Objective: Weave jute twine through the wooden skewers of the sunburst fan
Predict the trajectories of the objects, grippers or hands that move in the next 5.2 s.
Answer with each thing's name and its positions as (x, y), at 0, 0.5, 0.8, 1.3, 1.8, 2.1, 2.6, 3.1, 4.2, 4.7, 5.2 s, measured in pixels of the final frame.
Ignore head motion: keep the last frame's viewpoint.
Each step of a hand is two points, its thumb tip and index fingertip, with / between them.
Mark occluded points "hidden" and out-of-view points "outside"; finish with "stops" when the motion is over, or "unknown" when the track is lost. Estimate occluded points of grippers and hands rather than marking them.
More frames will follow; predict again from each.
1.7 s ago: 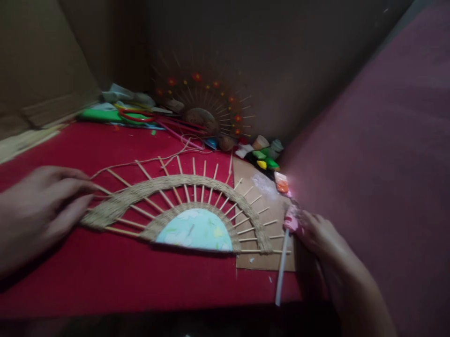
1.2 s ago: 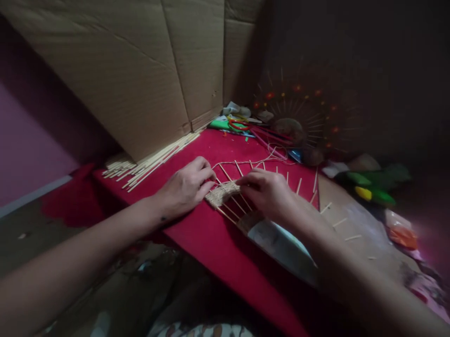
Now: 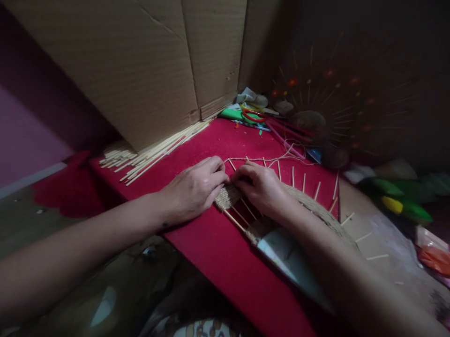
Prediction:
woven sunburst fan with wooden skewers: (292, 218) (291, 217) (292, 218) (295, 216) (294, 222) (294, 222) (306, 209) (331, 211) hidden outside outside
strand of jute twine: (246, 159) (244, 160) (242, 159) (238, 159) (244, 159) (249, 158) (250, 155) (249, 156) (272, 177) (270, 164) (286, 159)
left hand: (224, 183)/(229, 185) (221, 179)/(224, 182) (221, 179)/(223, 182) (209, 170)/(216, 170) (211, 168)/(212, 168) (214, 171)/(214, 172) (216, 172)/(216, 173) (216, 170)/(217, 170) (291, 154)/(297, 150) (273, 142)/(278, 132) (277, 158)/(280, 150)
right hand: (238, 181)/(232, 184) (243, 192)/(230, 193) (244, 190)/(229, 188) (242, 183)/(241, 182) (251, 259)/(242, 285) (318, 301)/(291, 286) (335, 295)/(311, 265) (339, 264)/(341, 259) unknown

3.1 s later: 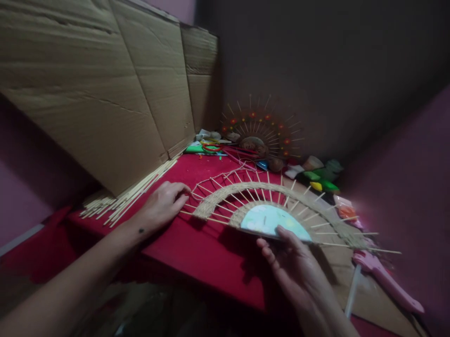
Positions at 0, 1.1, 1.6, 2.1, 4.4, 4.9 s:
woven sunburst fan with wooden skewers: (267, 199) hidden (335, 169) (324, 166) (307, 170) (305, 173)
strand of jute twine: (212, 179) (231, 189) (229, 180) (239, 174) hidden (229, 183)
left hand: (189, 195)/(190, 196) (239, 171)/(240, 167) (226, 165)/(228, 158) (232, 175)/(233, 169) unknown

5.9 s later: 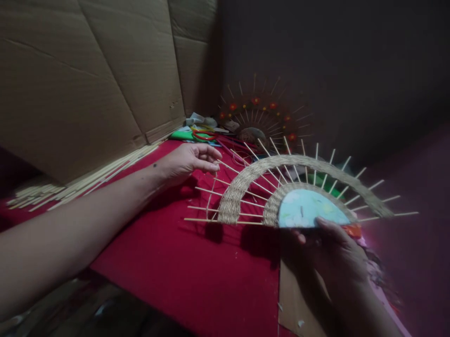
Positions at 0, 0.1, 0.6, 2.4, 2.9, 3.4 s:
woven sunburst fan with wooden skewers: (299, 183) (295, 185) (293, 184) hidden (78, 9) hidden
strand of jute twine: (211, 192) (211, 195) (214, 195) (290, 149) (263, 139) (270, 188)
left hand: (218, 170)/(220, 159) (220, 175)/(223, 164) (225, 170)/(230, 169) unknown
right hand: (314, 220)/(311, 219) (312, 222)/(309, 223) (308, 223)/(307, 229) (147, 144)/(173, 116) (255, 153)/(269, 123) (271, 167)/(259, 168)

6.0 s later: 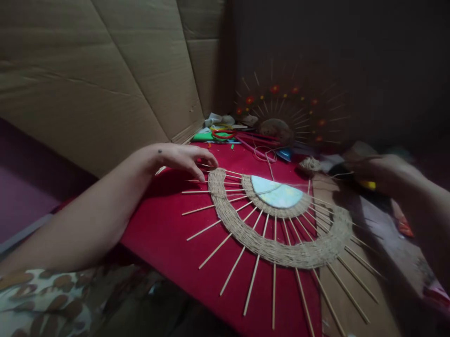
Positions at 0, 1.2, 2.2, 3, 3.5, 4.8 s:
woven sunburst fan with wooden skewers: (276, 215) (277, 216) (275, 218) (274, 223) (275, 225) (268, 236)
strand of jute twine: (309, 182) (285, 195) stops
left hand: (206, 181)/(217, 171) (212, 176)/(216, 170) (210, 171)/(211, 171) (215, 209)/(218, 210) (211, 215)/(210, 221) (201, 222)/(203, 220)
right hand: (347, 157)/(351, 164) (231, 205)/(225, 207) (227, 212)/(228, 215) (225, 219)/(225, 222) (216, 241)/(211, 243) (196, 259)/(186, 257)

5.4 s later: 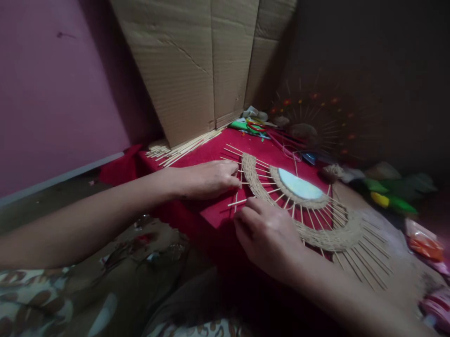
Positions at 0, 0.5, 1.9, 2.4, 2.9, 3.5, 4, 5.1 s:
left hand: (238, 187)/(236, 192) (234, 181)/(241, 184) (252, 193)/(248, 195) (248, 187)/(248, 192) (251, 189)/(248, 192) stops
right hand: (240, 217)/(236, 225) (274, 215)/(268, 217) (258, 204)/(253, 206) (258, 203)/(250, 201) (259, 204)/(249, 203) (258, 204)/(248, 200) (259, 203)/(251, 203) (257, 204)/(251, 205)

